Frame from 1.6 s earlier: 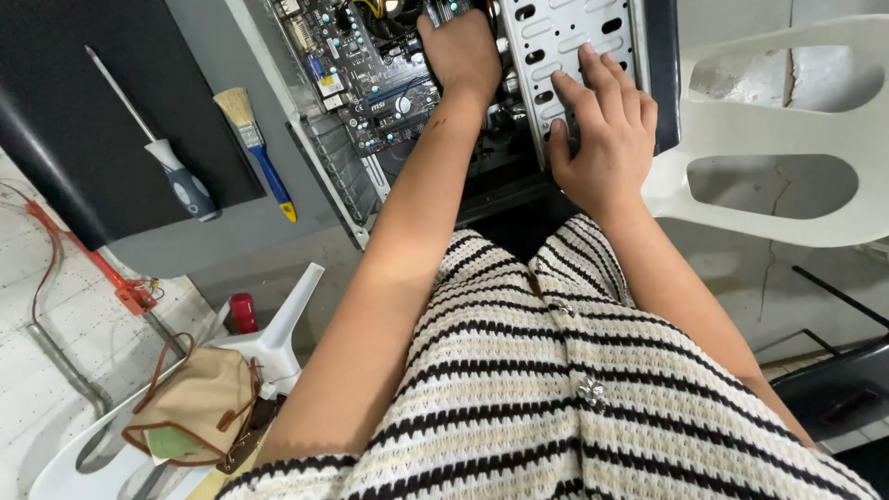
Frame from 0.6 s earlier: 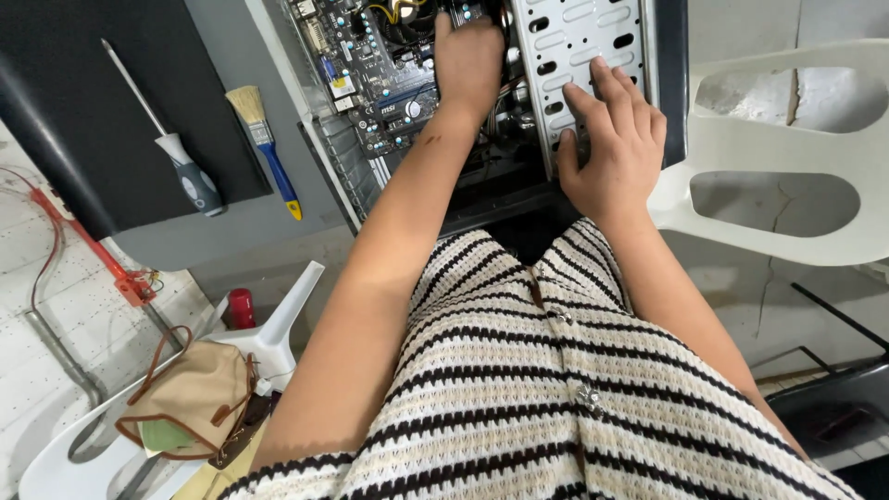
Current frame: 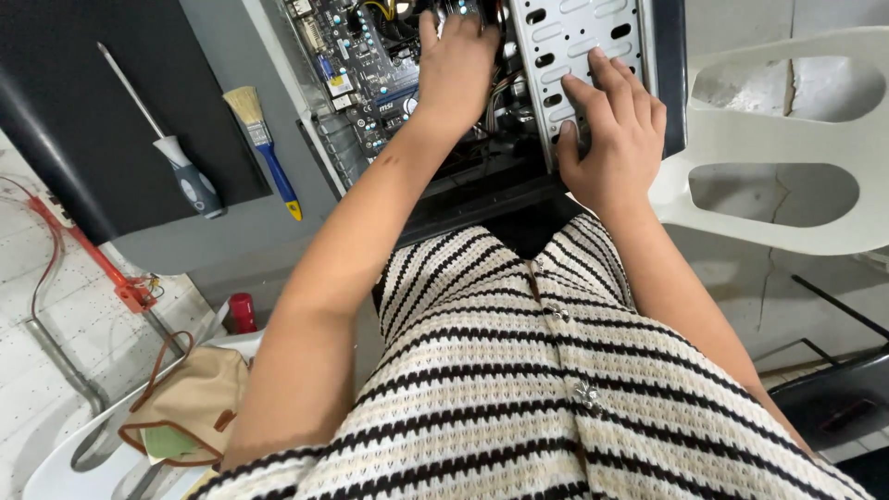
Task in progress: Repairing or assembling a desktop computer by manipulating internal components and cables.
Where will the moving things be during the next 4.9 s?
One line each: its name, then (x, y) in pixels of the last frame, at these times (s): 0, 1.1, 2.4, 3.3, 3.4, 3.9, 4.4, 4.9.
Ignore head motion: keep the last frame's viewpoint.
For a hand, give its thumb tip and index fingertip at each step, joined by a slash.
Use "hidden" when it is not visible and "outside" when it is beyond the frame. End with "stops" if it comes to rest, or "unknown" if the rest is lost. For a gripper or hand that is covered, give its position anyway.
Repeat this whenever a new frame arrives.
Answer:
bundle of thin multicolored front-panel wires: (495, 104) (493, 88) (469, 133) stops
left hand: (463, 66)/(486, 45) (489, 136)/(493, 140) outside (463, 51)/(475, 62) (486, 57)/(490, 64) (504, 88)/(480, 72) (458, 95)/(506, 87) (469, 80)/(490, 81)
right hand: (572, 126)/(569, 82) (566, 127)/(564, 86) (575, 138)/(572, 100) (579, 136)/(577, 103) (582, 135)/(579, 104) (584, 130)/(582, 100) stops

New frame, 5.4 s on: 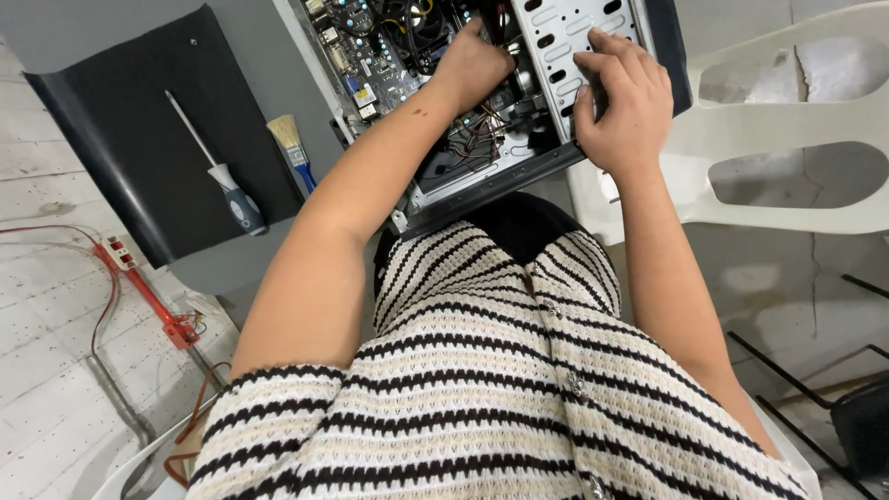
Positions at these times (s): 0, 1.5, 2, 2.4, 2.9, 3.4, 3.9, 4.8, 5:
bundle of thin multicolored front-panel wires: (482, 132) (482, 132) (482, 132) (479, 114) (498, 117) (484, 95) (479, 95) (487, 127) (487, 127)
left hand: (477, 65)/(488, 78) (361, 10)/(359, 9) (485, 106)/(503, 104) (442, 97)/(473, 109) (516, 103)/(522, 85) (516, 123)/(493, 138) (513, 119)/(491, 138) (478, 95)/(500, 85) (495, 99)/(478, 67)
right hand: (585, 89)/(579, 61) (591, 89)/(586, 60) (613, 44)/outside (540, 80)/(541, 68) (525, 79)/(547, 92) (619, 78)/(614, 60) (602, 86)/(597, 73) (587, 100)/(586, 84) (585, 101)/(585, 86)

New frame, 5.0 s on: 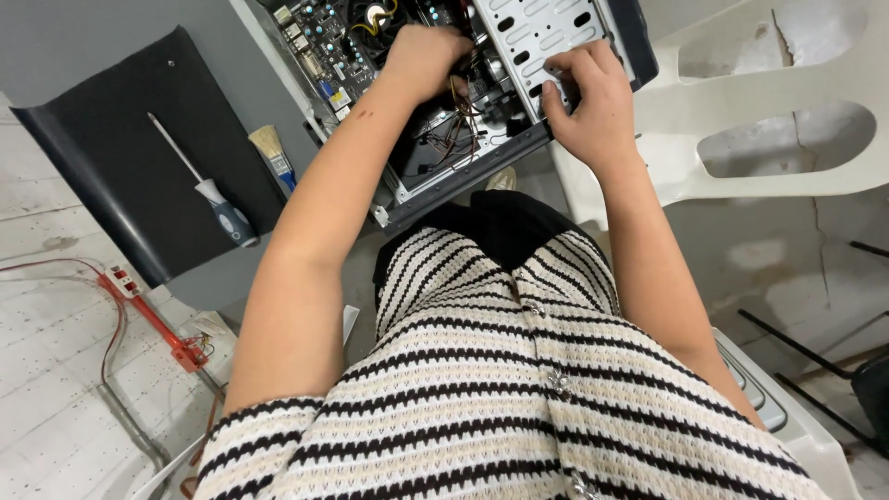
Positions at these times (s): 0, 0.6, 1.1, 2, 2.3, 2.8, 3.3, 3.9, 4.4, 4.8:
wavy black SATA data cable: hidden (388, 86) hidden hidden (377, 1) outside outside stops
bundle of thin multicolored front-panel wires: (457, 118) (457, 118) (457, 118) (457, 118) (457, 118) (457, 100) (450, 100) (479, 84) (473, 78) (471, 77)
left hand: (470, 94)/(451, 65) (476, 82)/(477, 83) (469, 81)/(471, 79) (471, 86)/(483, 80) (363, 8)/outside outside (254, 61)/(247, 34) (503, 118)/(494, 109) (494, 117)/(491, 118) (493, 118)/(491, 114)
right hand: (551, 83)/(550, 69) (550, 85)/(549, 69) (551, 90)/(552, 72) (547, 90)/(555, 66) (545, 90)/(552, 67) (455, 146)/(486, 74) (507, 55)/(507, 24) (533, 51)/outside (518, 98)/(489, 55) (511, 99)/(494, 58)

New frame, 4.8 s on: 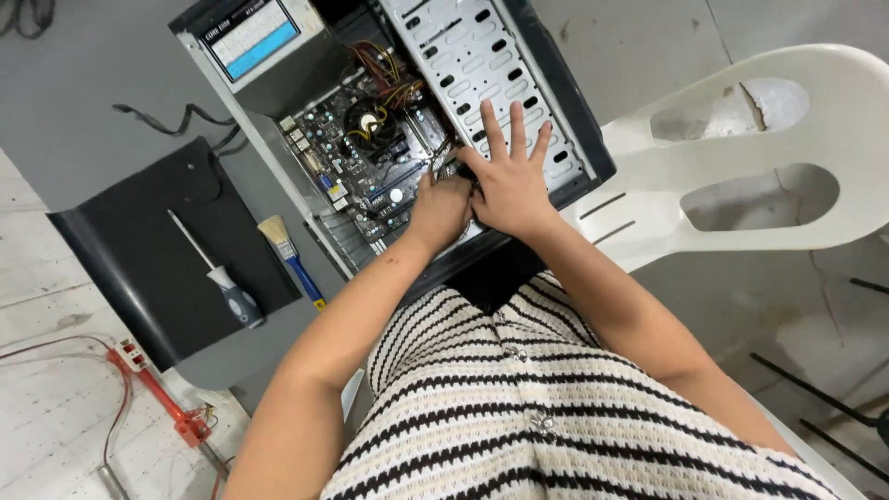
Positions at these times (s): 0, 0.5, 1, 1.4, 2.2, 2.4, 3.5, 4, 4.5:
bundle of thin multicolored front-panel wires: (447, 167) (452, 170) (446, 179) (437, 178) (437, 178) (435, 166) (426, 152) stops
left hand: (470, 200)/(468, 196) (465, 201)/(460, 207) (444, 184)/(445, 180) (376, 121)/(390, 121) (413, 196)/(424, 183) (421, 214)/(426, 187) (380, 207)/(383, 198) (364, 129)/(381, 111) (393, 119)/(382, 84)
right hand: (480, 190)/(461, 158) (477, 184)/(464, 163) (475, 188)/(458, 156) (469, 186)/(456, 156) (468, 179)/(456, 154) (465, 179)/(457, 153) (495, 196)/(488, 148) (495, 192)/(490, 147) (494, 189)/(490, 145)

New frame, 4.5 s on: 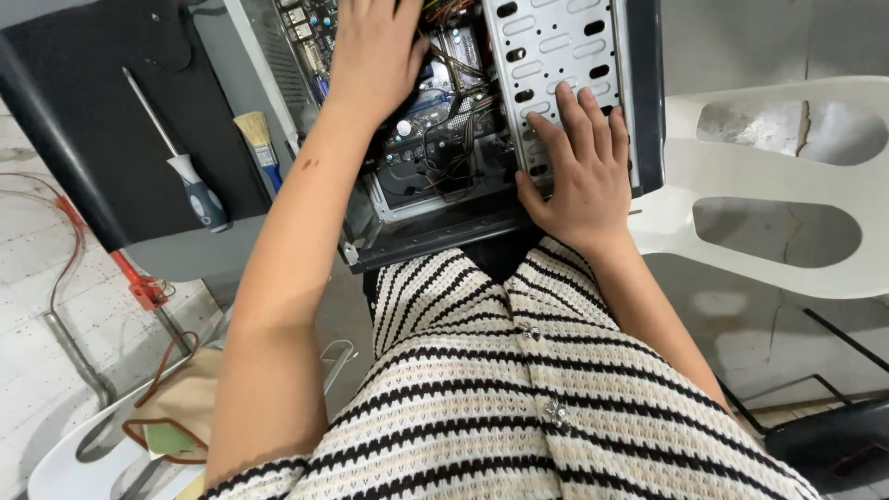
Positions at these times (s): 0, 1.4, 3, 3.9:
bundle of thin multicolored front-panel wires: (456, 97) (425, 99) (397, 132) (387, 105)
left hand: (421, 39)/outside (408, 99)/(411, 104) (347, 50)/outside (405, 128)/(380, 135)
right hand: (518, 170)/(530, 116) (517, 173)/(528, 122) (431, 144)/(401, 136) (429, 112)/(421, 106)

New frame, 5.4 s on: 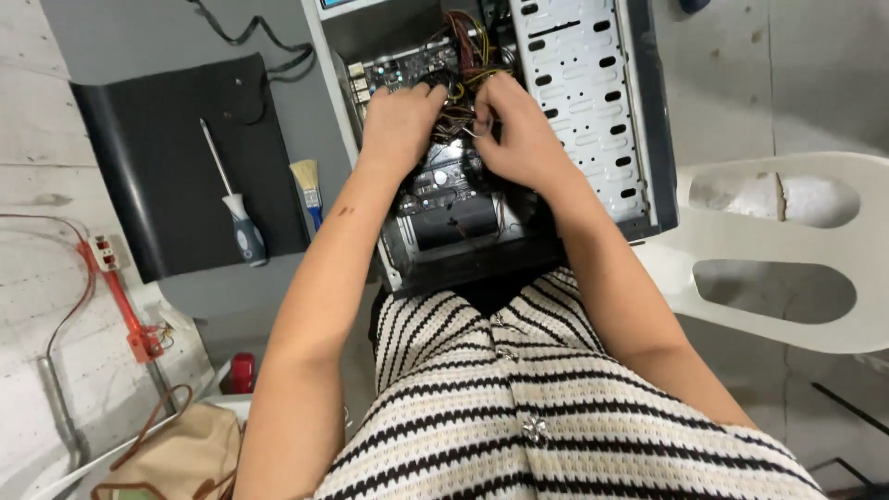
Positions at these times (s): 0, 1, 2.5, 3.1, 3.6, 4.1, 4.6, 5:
bundle of thin multicolored front-panel wires: (461, 118) (450, 128) hidden (580, 109) (562, 106) (539, 115) (531, 131) (517, 129)
right hand: (488, 124)/(485, 117) (459, 161)/(452, 158) unknown

